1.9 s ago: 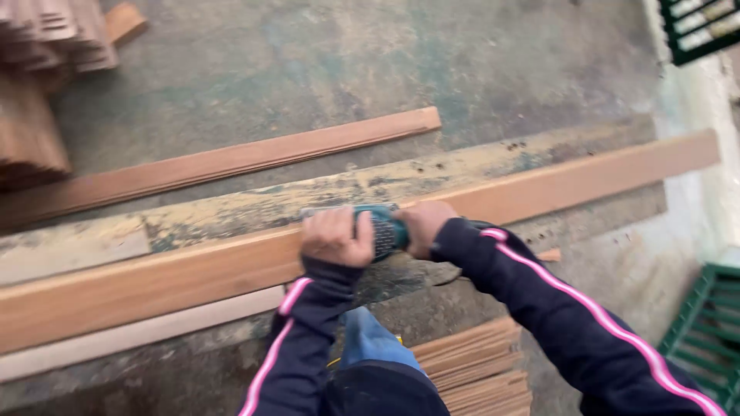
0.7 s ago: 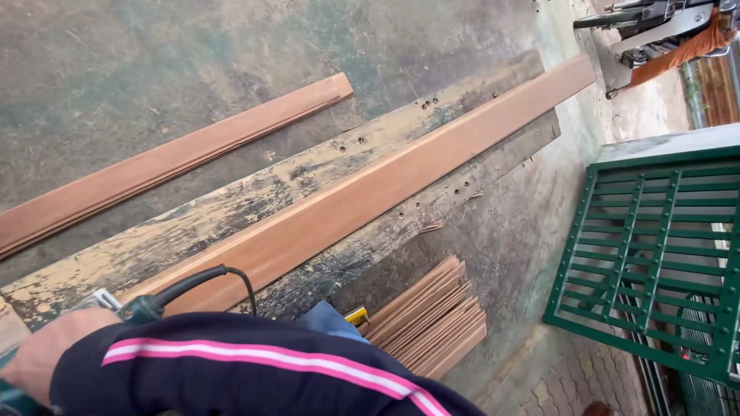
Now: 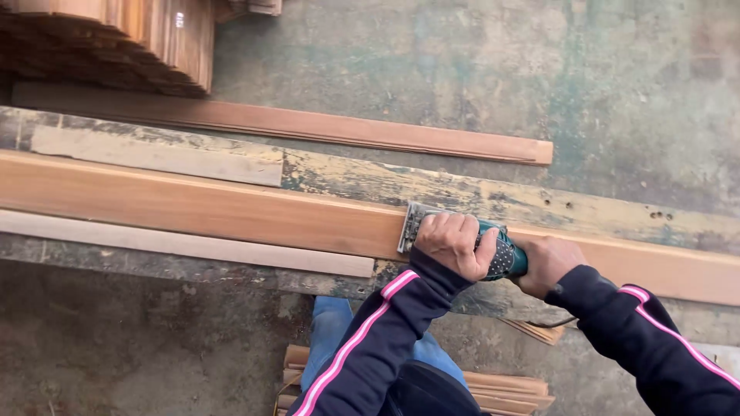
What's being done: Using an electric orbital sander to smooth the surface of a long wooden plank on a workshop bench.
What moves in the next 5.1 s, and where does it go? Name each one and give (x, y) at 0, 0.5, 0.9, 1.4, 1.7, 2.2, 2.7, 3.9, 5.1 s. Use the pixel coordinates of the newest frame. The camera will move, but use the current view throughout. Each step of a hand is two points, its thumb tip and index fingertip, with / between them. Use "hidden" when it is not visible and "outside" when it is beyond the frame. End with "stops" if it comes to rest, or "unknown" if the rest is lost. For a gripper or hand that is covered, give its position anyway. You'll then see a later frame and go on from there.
teal electric orbital sander: (495, 251) (282, 236) (393, 235) (415, 242) (313, 247) (549, 238) (510, 249) (97, 226) (652, 264)
left hand: (491, 232)/(468, 238) (257, 212)/(255, 207) (375, 215)/(365, 204) (405, 226)/(391, 214) (289, 227)/(289, 222) (554, 218)/(527, 216) (511, 230)/(484, 237) (55, 200)/(82, 211) (657, 229)/(633, 232)
right hand: (510, 272)/(510, 256) (326, 256)/(324, 236) (425, 257)/(419, 239) (448, 267)/(442, 247) (354, 259)/(356, 249) (559, 261)/(554, 241) (525, 268)/(520, 247) (126, 231)/(134, 224) (657, 287)/(677, 266)

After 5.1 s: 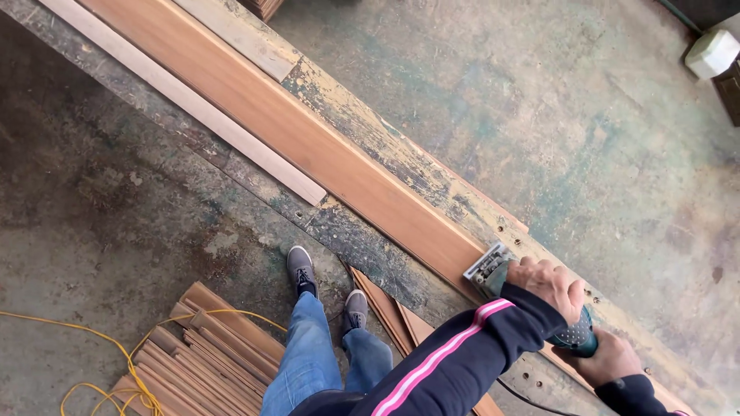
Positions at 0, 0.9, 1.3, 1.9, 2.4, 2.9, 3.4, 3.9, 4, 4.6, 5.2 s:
teal electric orbital sander: (561, 320) (361, 187) (532, 298) (517, 292) (557, 305) (464, 253) (336, 168) (515, 263) (533, 276) (508, 267) (303, 143)
left hand: (575, 278)/(557, 277) (356, 133)/(340, 156) (531, 256)/(506, 261) (519, 251)/(498, 254) (554, 270)/(528, 269) (458, 215)/(441, 218) (322, 117)/(311, 134) (518, 219)/(495, 224) (540, 235)/(515, 239) (510, 229)/(491, 230) (281, 91)/(279, 104)
right hand: (557, 350)/(581, 343) (382, 222)/(393, 202) (527, 324)/(548, 312) (516, 319)/(537, 307) (551, 329)/(573, 318) (467, 279)/(486, 265) (358, 201)/(372, 184) (515, 291)/(534, 276) (533, 306)/(553, 291) (507, 295)/(526, 282) (324, 173)/(334, 158)

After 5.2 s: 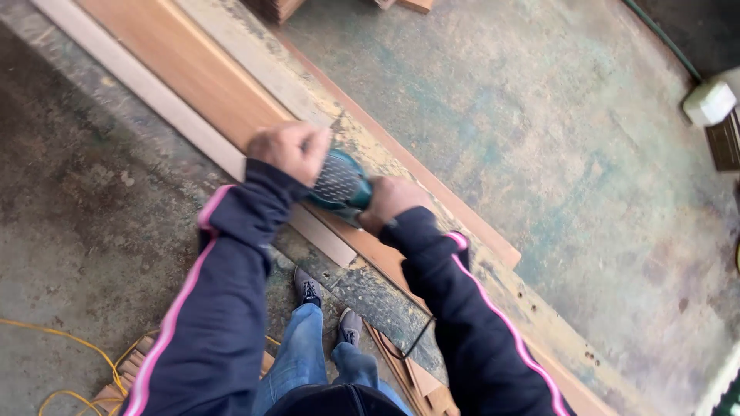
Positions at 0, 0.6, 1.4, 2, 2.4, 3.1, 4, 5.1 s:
teal electric orbital sander: (339, 185) (438, 246) outside (426, 272) (378, 257) outside (519, 333) outside
left hand: (324, 130)/(316, 141) (439, 200)/(425, 208) (616, 398)/(597, 371) (425, 242)/(418, 240) (355, 227)/(357, 228) (617, 411)/(592, 406) (531, 298)/(510, 300) (673, 401)/(649, 396)
right hand: (357, 217)/(367, 200) (436, 282)/(456, 269) outside (441, 310)/(441, 297) (427, 287)/(417, 280) outside (533, 364)/(526, 335) outside

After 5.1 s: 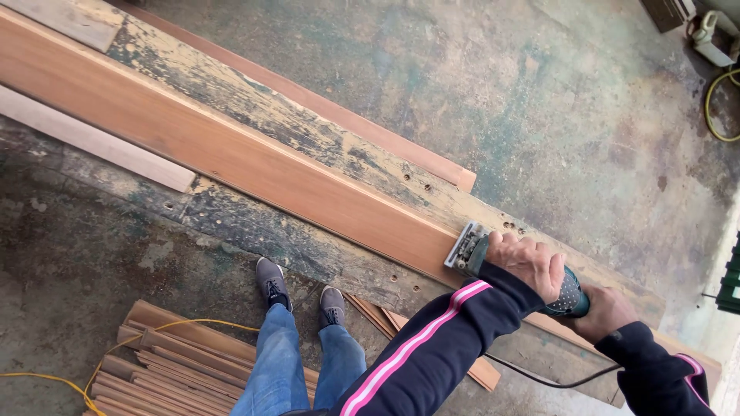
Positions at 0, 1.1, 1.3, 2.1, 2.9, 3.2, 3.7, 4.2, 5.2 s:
teal electric orbital sander: (557, 290) (174, 143) (120, 130) (448, 266) (558, 322) (477, 282) (221, 171) (192, 165) (637, 342)
left hand: (559, 257)/(542, 261) (123, 76)/(136, 102) (58, 59)/(74, 82) (444, 234)/(432, 234) (570, 295)/(547, 293) (476, 250)/(457, 254) (183, 121)/(190, 135) (160, 126)/(160, 145) (653, 313)/(626, 314)
right hand: (555, 315)/(574, 304) (207, 177)/(216, 154) (168, 167)/(177, 146) (452, 295)/(470, 276) (549, 346)/(567, 333) (477, 308)/(495, 294) (285, 209)/(296, 192) (318, 227)/(330, 213) (617, 363)/(629, 345)

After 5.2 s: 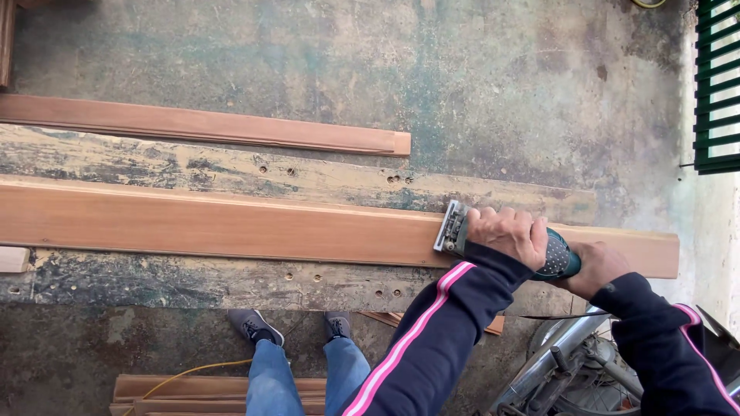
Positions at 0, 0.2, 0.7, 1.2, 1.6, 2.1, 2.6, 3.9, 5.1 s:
teal electric orbital sander: (547, 253) (483, 241) (409, 221) (467, 228) (306, 221) (522, 259) (473, 255) outside outside
left hand: (539, 221)/(519, 230) (471, 208)/(455, 223) (391, 186)/(378, 200) (446, 195)/(434, 207) (273, 183)/(272, 198) (510, 232)/(488, 240) (451, 232)/(436, 241) outside outside
right hand: (544, 279)/(554, 257) (490, 266)/(497, 242) (431, 248)/(433, 222) (476, 253)/(486, 231) (347, 238)/(347, 221) (525, 282)/(538, 262) (488, 281)/(498, 259) outside outside

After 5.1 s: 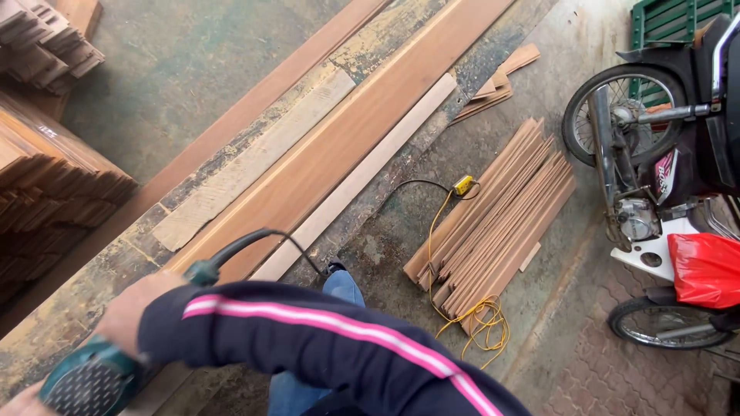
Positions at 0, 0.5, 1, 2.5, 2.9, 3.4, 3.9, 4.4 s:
teal electric orbital sander: (98, 376) (167, 333) outside outside outside (249, 240) (264, 270) outside
left hand: (104, 334)/(120, 313) (88, 360)/(100, 366) outside outside outside (181, 256)/(190, 263) (191, 301)/(202, 309) outside
right hand: (147, 346)/(127, 341) (222, 313)/(203, 298) outside outside outside (294, 242)/(295, 212) (309, 256)/(305, 231) outside

